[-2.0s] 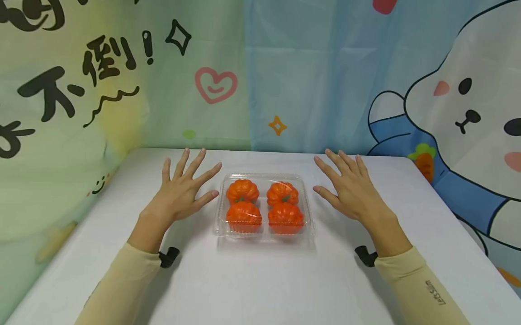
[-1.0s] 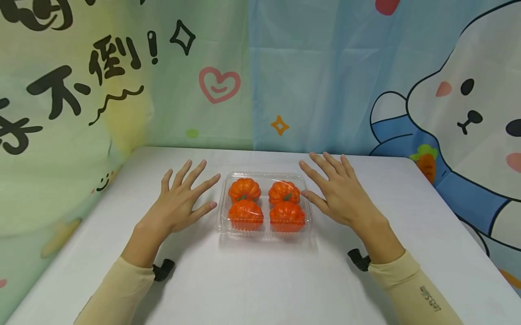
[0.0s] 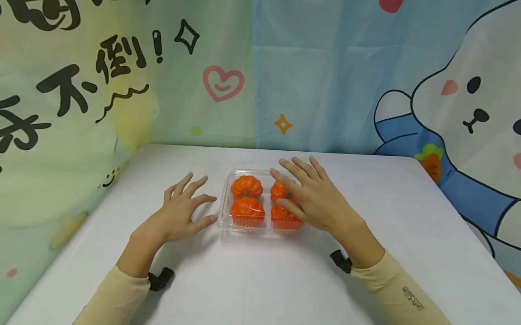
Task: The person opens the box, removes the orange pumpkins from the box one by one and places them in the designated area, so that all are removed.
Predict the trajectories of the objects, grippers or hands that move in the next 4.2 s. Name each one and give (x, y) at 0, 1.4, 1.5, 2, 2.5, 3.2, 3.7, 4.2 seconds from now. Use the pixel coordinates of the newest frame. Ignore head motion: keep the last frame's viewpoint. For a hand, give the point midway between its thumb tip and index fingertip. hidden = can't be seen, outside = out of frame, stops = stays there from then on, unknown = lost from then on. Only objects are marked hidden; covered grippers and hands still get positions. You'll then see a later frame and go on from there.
left hand: (223, 207) (221, 223) (221, 224) (222, 227) (223, 226) (223, 223) stops
right hand: (281, 186) (249, 213) (248, 216) (249, 226) (249, 226) (249, 216) (246, 215) (249, 211)

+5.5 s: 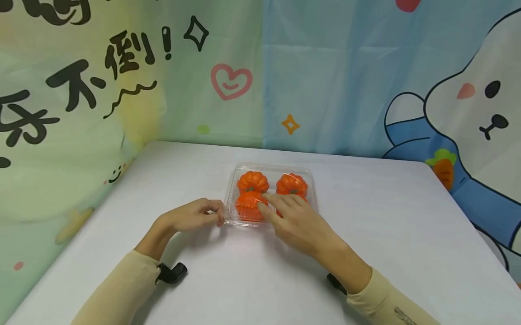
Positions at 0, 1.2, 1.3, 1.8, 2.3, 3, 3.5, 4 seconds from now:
clear plastic clamshell box: (271, 198) (273, 199) (273, 199) (273, 197) (271, 196) (270, 191) (270, 188) (270, 187)
right hand: (273, 210) (282, 213) (282, 213) (285, 210) (301, 183) (314, 159) (323, 149) (322, 154)

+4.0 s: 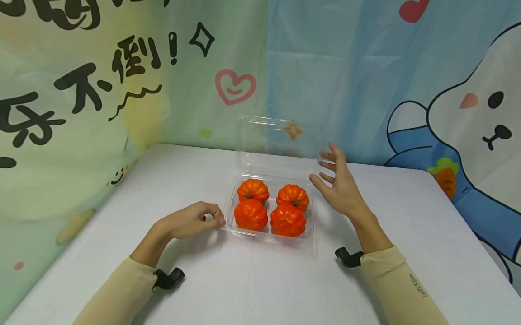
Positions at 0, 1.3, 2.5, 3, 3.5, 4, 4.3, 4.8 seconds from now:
right hand: (324, 160) (313, 177) (312, 182) (312, 180) (307, 187) (298, 204) (295, 211) (291, 225)

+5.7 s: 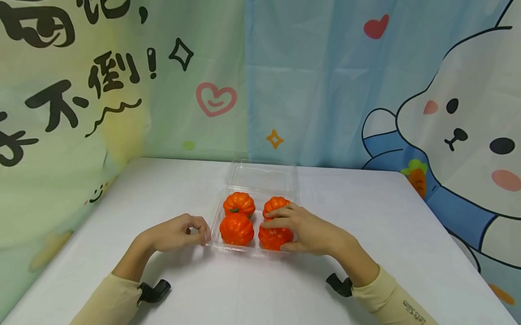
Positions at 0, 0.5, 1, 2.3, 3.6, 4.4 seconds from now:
small orange pumpkin: (275, 235) (273, 230) (277, 215) (305, 197) (343, 188) (341, 185)
right hand: (278, 236) (275, 230) (282, 215) (312, 198) (339, 187) (343, 182)

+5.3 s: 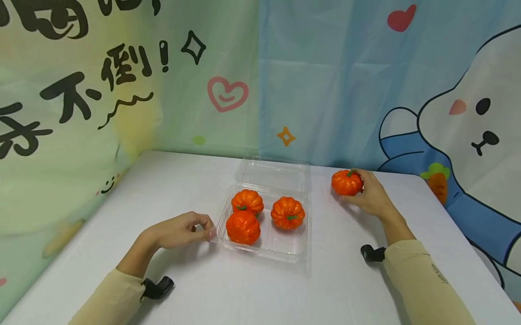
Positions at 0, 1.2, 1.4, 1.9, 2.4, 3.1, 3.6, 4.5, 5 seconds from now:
right hand: (351, 183) (350, 184) (351, 183) (354, 183) (353, 184) (340, 185) (325, 188) (309, 201) (306, 208)

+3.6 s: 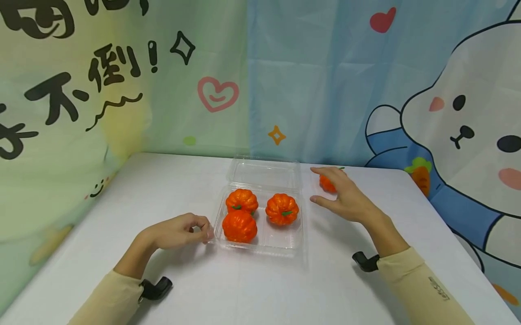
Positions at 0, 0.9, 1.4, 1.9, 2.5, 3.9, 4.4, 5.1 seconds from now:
small orange pumpkin: (282, 209) (282, 209) (282, 209) (282, 209) (282, 208) (280, 208) (285, 201) (305, 190)
right hand: (316, 184) (301, 197) (298, 204) (295, 209) (293, 210) (289, 209) (296, 204) (318, 193)

